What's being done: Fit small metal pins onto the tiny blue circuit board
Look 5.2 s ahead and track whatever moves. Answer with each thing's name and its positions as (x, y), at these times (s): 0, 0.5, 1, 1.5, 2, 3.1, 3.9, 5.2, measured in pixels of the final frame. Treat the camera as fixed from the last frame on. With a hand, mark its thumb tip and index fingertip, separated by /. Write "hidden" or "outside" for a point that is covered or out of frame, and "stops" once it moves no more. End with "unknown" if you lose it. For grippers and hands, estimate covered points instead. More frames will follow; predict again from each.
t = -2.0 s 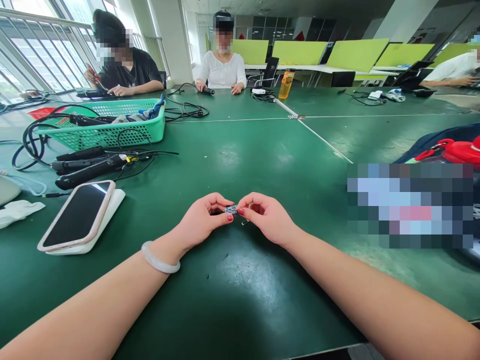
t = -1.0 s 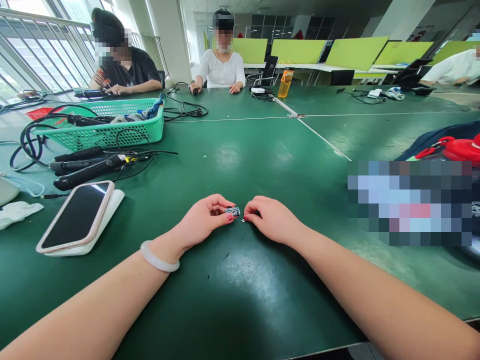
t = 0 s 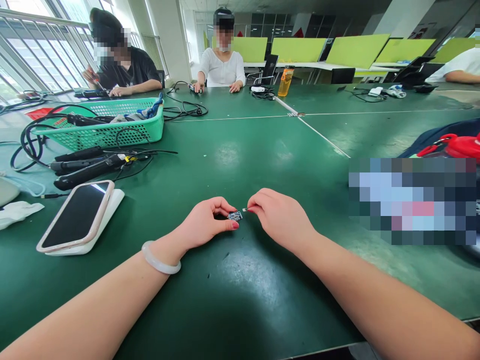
left hand: (239, 226)/(235, 215) (239, 229)/(235, 218) (237, 223)/(234, 213) (237, 216)/(238, 209) (235, 212)/(238, 209) (147, 196)/(150, 190) (156, 188)/(156, 185) (236, 213)/(240, 210)
right hand: (253, 208)/(251, 213) (242, 216)/(240, 220) (246, 211)/(240, 213) (238, 219)/(241, 215) (237, 219)/(241, 216) (249, 206)/(250, 213) (247, 210)/(247, 213) (249, 239)/(245, 226)

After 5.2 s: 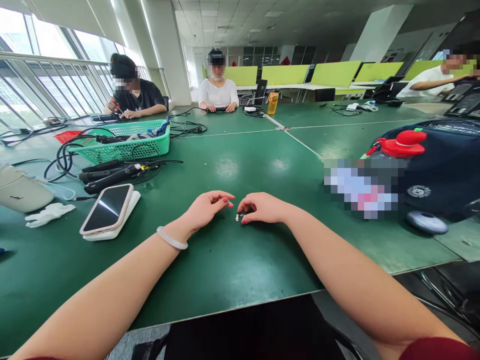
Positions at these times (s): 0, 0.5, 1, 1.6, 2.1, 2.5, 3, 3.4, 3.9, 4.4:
left hand: (230, 199)/(234, 199) (230, 207)/(234, 195) (231, 205)/(232, 195) (230, 205)/(232, 195) (230, 205)/(232, 195) (231, 207)/(234, 197) (232, 209)/(236, 198) (228, 210)/(236, 199) stops
right hand: (242, 222)/(239, 213) (237, 204)/(240, 209) (239, 195)/(237, 196) (239, 201)/(236, 199) (239, 203)/(235, 200) (238, 202)/(234, 191) (236, 202)/(232, 191) (235, 205)/(230, 192) (244, 213)/(241, 210) (244, 209)/(243, 213)

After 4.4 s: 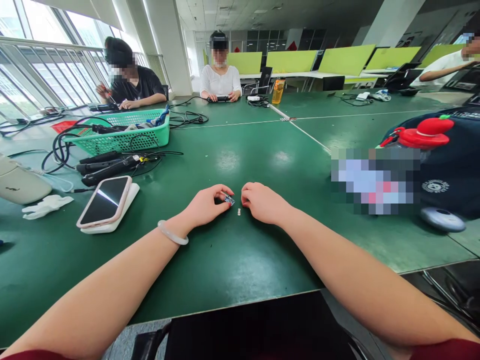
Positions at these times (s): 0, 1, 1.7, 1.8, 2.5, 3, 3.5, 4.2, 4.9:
tiny blue circuit board: (229, 200) (230, 197) (228, 197) (228, 197) (228, 198) (229, 199) (231, 202) (231, 201) (223, 192)
left hand: (229, 204)/(233, 195) (233, 204)/(229, 195) (230, 202)/(227, 195) (230, 202)/(227, 195) (231, 203)/(227, 195) (232, 205)/(227, 197) (235, 208)/(229, 200) (237, 208)/(230, 199) (227, 197)/(221, 192)
right hand: (247, 202)/(245, 206) (238, 195)/(236, 200) (241, 206)/(240, 210) (242, 203)/(241, 208) (244, 204)/(244, 205) (245, 203)/(245, 206) (240, 198)/(239, 203) (236, 199)/(235, 202) (226, 214)/(225, 212)

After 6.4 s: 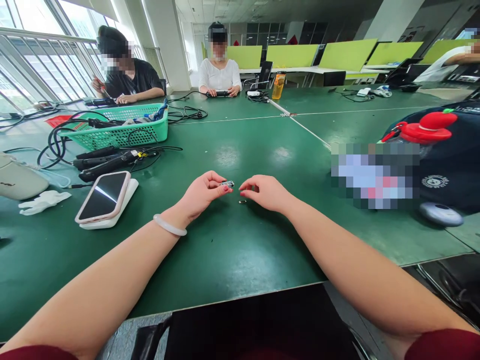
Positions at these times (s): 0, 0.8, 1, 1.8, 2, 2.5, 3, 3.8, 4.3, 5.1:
tiny blue circuit board: (228, 184) (229, 191) (229, 189) (229, 190) (229, 191) (230, 192) (229, 191) (230, 194) (230, 198) (231, 193)
small metal pin: (242, 202) (240, 203) (240, 203) (239, 202) (239, 201) (239, 200) (233, 203) (237, 205) (232, 197) hidden
left hand: (231, 188)/(223, 184) (234, 198)/(229, 188) (234, 197)/(234, 186) (234, 198)/(235, 187) (234, 197)/(235, 187) (234, 198)/(235, 188) (235, 198)/(236, 188) (236, 201)/(237, 193) (236, 205)/(235, 198) (234, 199)/(237, 189)
right hand: (241, 194)/(240, 193) (245, 200)/(245, 203) (247, 201)/(246, 204) (236, 203)/(240, 200) (237, 205)/(238, 206) (238, 204)/(244, 202) (236, 203)/(240, 203) (243, 202)/(244, 205) (237, 193)/(237, 198) (236, 195)/(236, 192)

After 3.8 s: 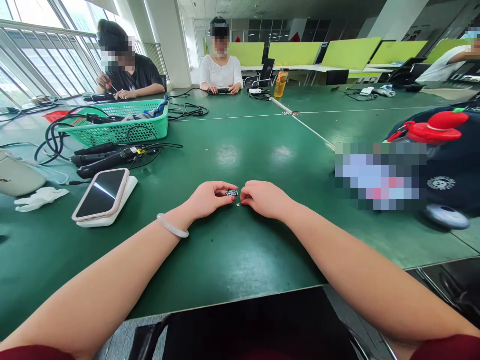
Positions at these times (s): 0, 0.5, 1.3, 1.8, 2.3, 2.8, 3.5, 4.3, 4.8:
tiny blue circuit board: (232, 193) (231, 197) (232, 192) (230, 190) (220, 188) hidden hidden hidden hidden
small metal pin: (239, 204) (233, 196) hidden hidden hidden hidden hidden hidden hidden
left hand: (237, 200)/(238, 191) (237, 204)/(237, 197) (236, 198)/(238, 188) (235, 196)/(238, 186) (225, 192)/(228, 186) (156, 183)/(161, 178) (156, 181)/(158, 178) (234, 182)/(237, 178) (231, 187)/(234, 187)
right hand: (244, 201)/(245, 204) (239, 192)/(238, 197) (238, 194)/(237, 191) (232, 196)/(238, 195) (232, 193)/(239, 196) (245, 181)/(253, 190) (246, 180)/(254, 190) (237, 202)/(235, 194) (245, 194)/(240, 195)

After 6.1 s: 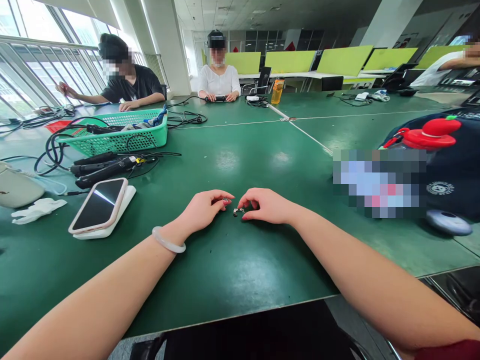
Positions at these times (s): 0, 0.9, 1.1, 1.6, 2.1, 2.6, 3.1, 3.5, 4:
tiny blue circuit board: hidden (233, 199) (232, 200) (233, 199) (231, 196) (232, 199) (233, 200) (232, 202) (221, 197)
left hand: (227, 202)/(234, 199) (237, 208)/(237, 192) (235, 207)/(239, 194) (235, 207)/(237, 190) (231, 203)/(235, 188) (232, 205)/(237, 187) (234, 208)/(238, 188) (236, 210)/(241, 188) (226, 201)/(233, 195)
right hand: (244, 218)/(241, 210) (240, 199)/(238, 195) (240, 199)/(238, 195) (240, 198)/(237, 193) (238, 199)/(236, 191) (238, 199)/(238, 202) (238, 200)/(239, 205) (238, 203)/(239, 207) (241, 211)/(241, 209)

